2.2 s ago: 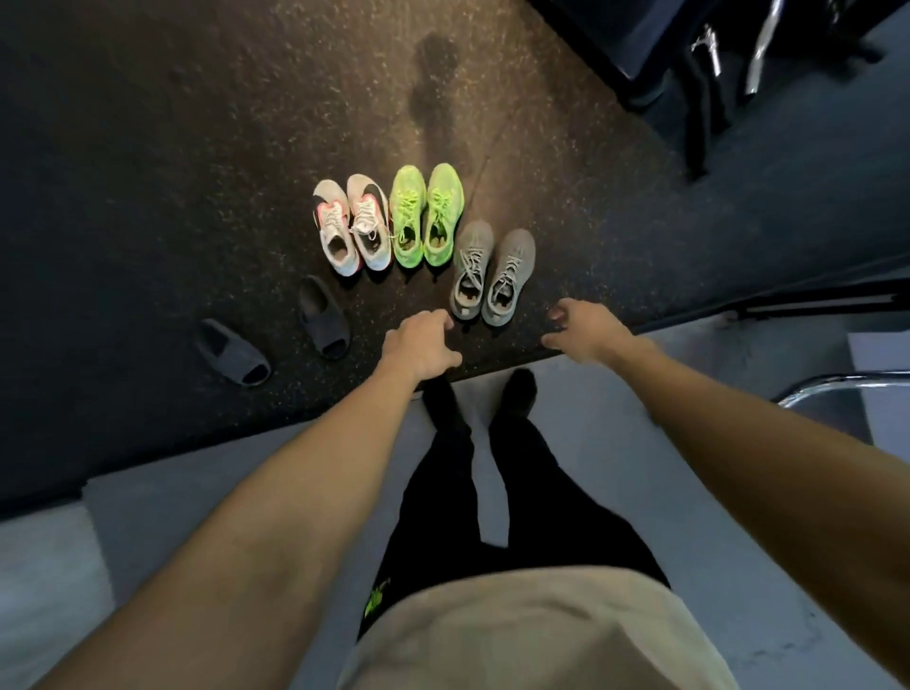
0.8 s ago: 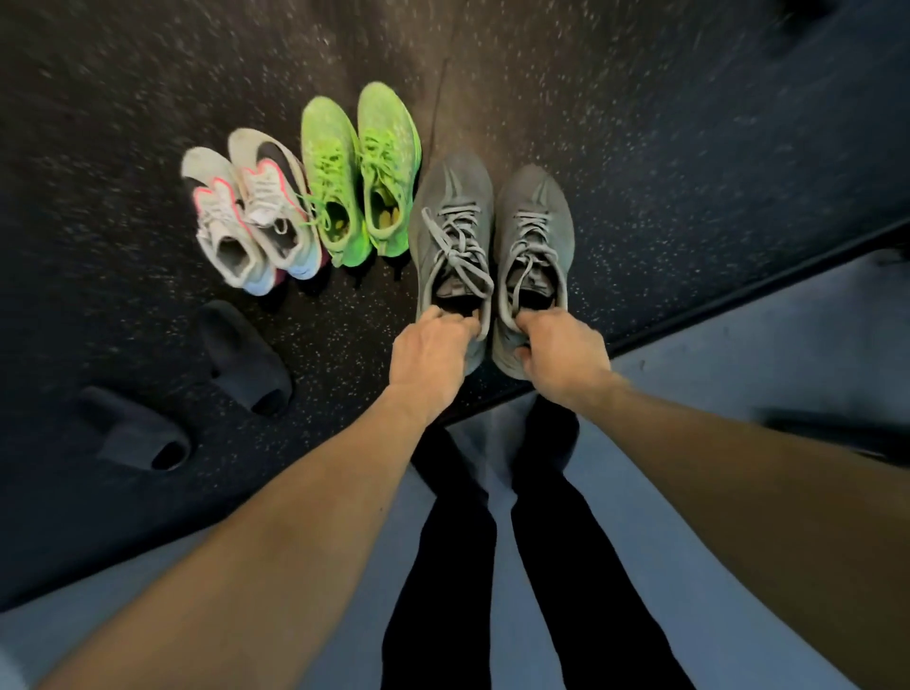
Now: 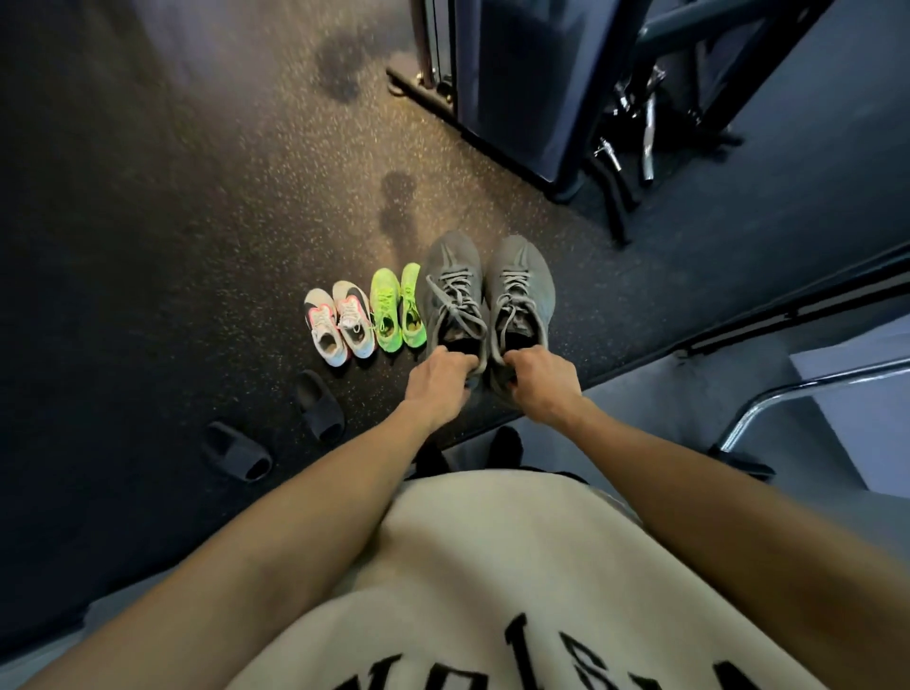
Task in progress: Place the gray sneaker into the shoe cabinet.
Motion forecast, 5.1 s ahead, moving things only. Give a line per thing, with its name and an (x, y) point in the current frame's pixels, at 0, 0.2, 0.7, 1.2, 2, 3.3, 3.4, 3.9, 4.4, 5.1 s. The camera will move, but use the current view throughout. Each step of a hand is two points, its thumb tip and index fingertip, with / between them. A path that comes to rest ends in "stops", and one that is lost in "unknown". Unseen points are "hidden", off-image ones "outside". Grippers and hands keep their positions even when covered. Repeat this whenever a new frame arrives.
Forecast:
gray sneaker: (455, 302) (472, 300) (620, 396) outside outside outside outside outside outside outside
gray sneaker: (519, 303) (538, 304) (680, 450) outside outside outside outside outside outside outside
left hand: (468, 387)/(471, 380) (481, 387)/(485, 378) (576, 454)/(581, 456) (766, 687)/outside outside outside outside outside outside outside
right hand: (514, 378)/(512, 371) (530, 383)/(527, 377) (613, 499)/(609, 492) outside outside outside outside outside outside outside

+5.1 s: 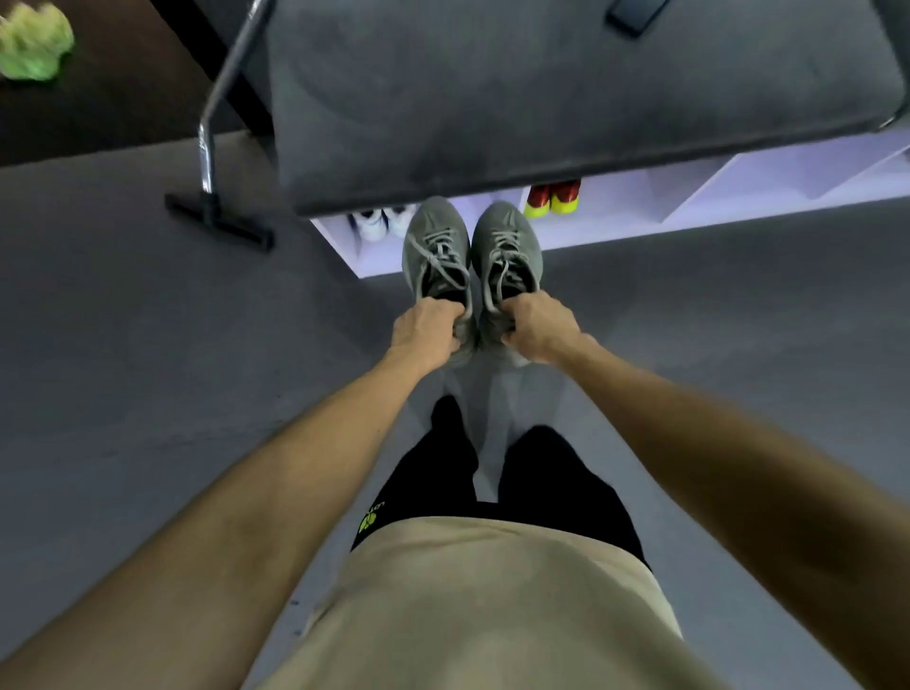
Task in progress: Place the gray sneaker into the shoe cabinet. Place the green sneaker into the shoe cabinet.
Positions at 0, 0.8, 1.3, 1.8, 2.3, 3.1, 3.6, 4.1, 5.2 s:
gray sneaker: (438, 263) (449, 246) (444, 211) (443, 210) (446, 209) (446, 209) (446, 209) (446, 209) hidden
gray sneaker: (506, 266) (477, 236) (473, 199) (469, 193) (471, 213) (471, 213) (471, 213) (471, 213) hidden
left hand: (455, 340)/(456, 333) (448, 276)/(448, 273) (448, 221)/(448, 214) (449, 224)/(446, 201) (450, 254)/(444, 226) (467, 366)/(445, 337) (423, 373)/(389, 357) (274, 439)/(243, 432) outside
right hand: (508, 333)/(506, 322) (478, 270)/(476, 260) (471, 227)/(471, 214) (465, 219)/(465, 199) (476, 250)/(479, 223) (517, 350)/(515, 312) (491, 345)/(480, 314) (325, 388)/(307, 357) outside

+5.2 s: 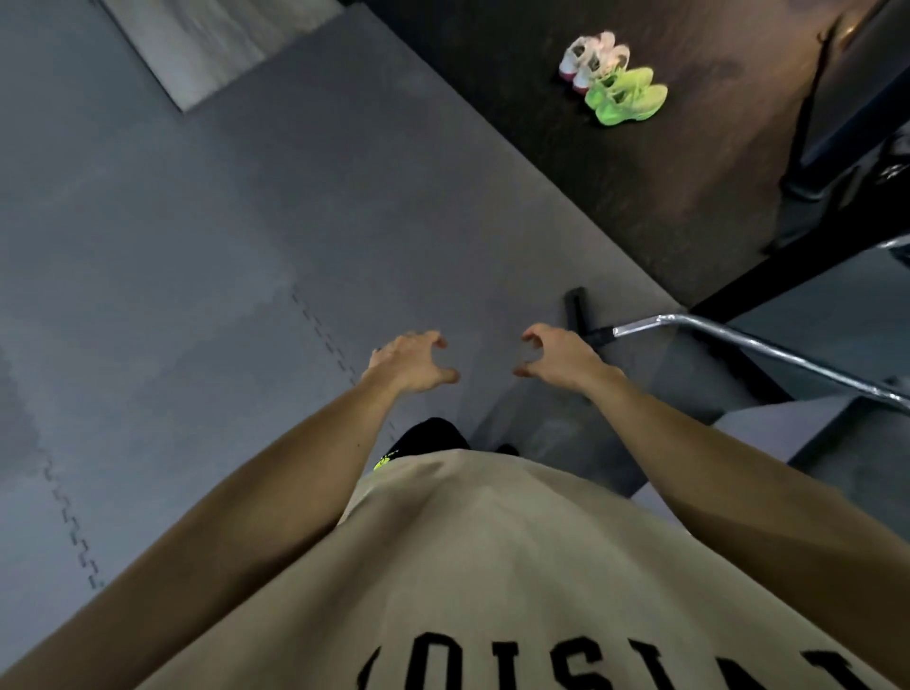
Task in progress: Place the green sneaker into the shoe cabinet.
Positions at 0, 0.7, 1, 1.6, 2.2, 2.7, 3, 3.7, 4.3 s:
neon green sneaker: (619, 88) (619, 88) (619, 88) (619, 88) (619, 88) (619, 88) (620, 84) outside outside
neon green sneaker: (633, 104) (633, 104) (633, 104) (633, 104) (633, 104) (633, 104) (634, 103) outside outside
left hand: (460, 374)/(444, 343) (485, 95)/(478, 84) (520, 10)/(514, 5) outside outside (591, 82)/(602, 79) (591, 93)/(594, 94) outside outside
right hand: (511, 371)/(523, 340) (537, 121)/(555, 113) (564, 53)/(580, 53) outside outside (603, 87)/(617, 91) (602, 106)/(605, 107) outside outside

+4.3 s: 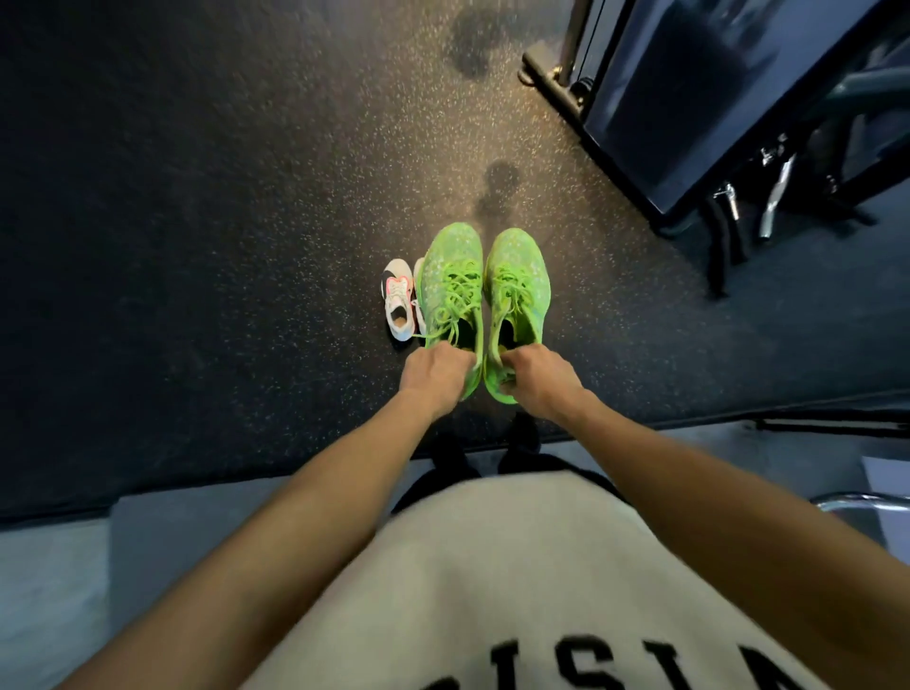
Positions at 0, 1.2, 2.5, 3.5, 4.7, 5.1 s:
neon green sneaker: (452, 299) outside outside outside outside outside
neon green sneaker: (516, 303) outside outside outside outside outside
left hand: (453, 376)/(459, 372) outside outside outside outside outside
right hand: (501, 382)/(506, 376) outside outside outside outside outside

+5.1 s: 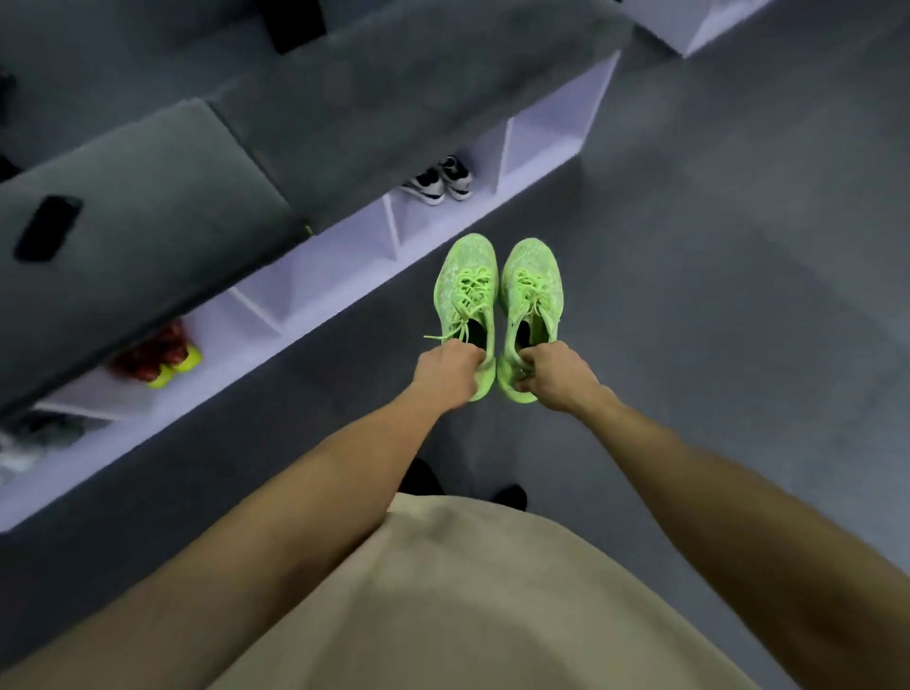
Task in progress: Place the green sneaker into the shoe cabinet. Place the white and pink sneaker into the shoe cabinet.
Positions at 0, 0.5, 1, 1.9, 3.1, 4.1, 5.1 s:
neon green sneaker: (466, 303) (310, 276) (306, 307) (278, 280) (273, 284) (273, 284) hidden
neon green sneaker: (530, 306) (359, 248) (335, 283) (301, 265) (293, 268) (293, 268) hidden
left hand: (464, 382)/(469, 379) (351, 336)/(346, 328) (345, 346)/(333, 340) (302, 301)/(296, 292) (320, 303)/(296, 292) (268, 431)/(233, 458) outside
right hand: (522, 387)/(539, 381) (395, 314)/(397, 305) (369, 324)/(370, 317) (316, 293)/(312, 285) (323, 284)/(322, 265) (275, 381)/(246, 370) outside

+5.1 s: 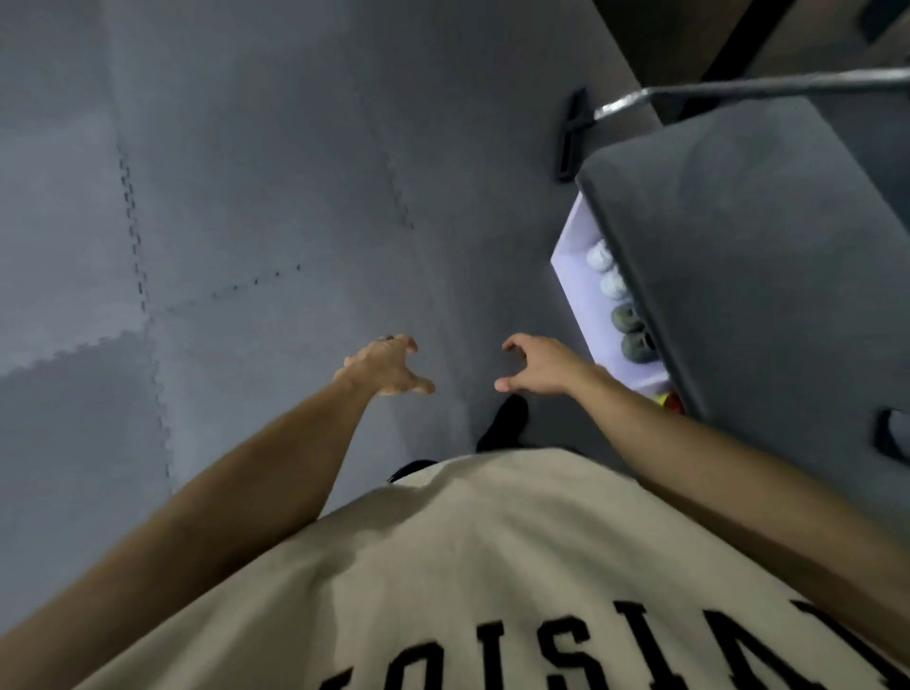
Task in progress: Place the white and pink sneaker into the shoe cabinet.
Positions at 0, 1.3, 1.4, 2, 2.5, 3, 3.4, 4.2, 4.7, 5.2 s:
left hand: (436, 380)/(413, 342) outside outside outside outside outside outside outside outside outside
right hand: (494, 376)/(502, 338) outside outside outside outside outside outside outside outside outside

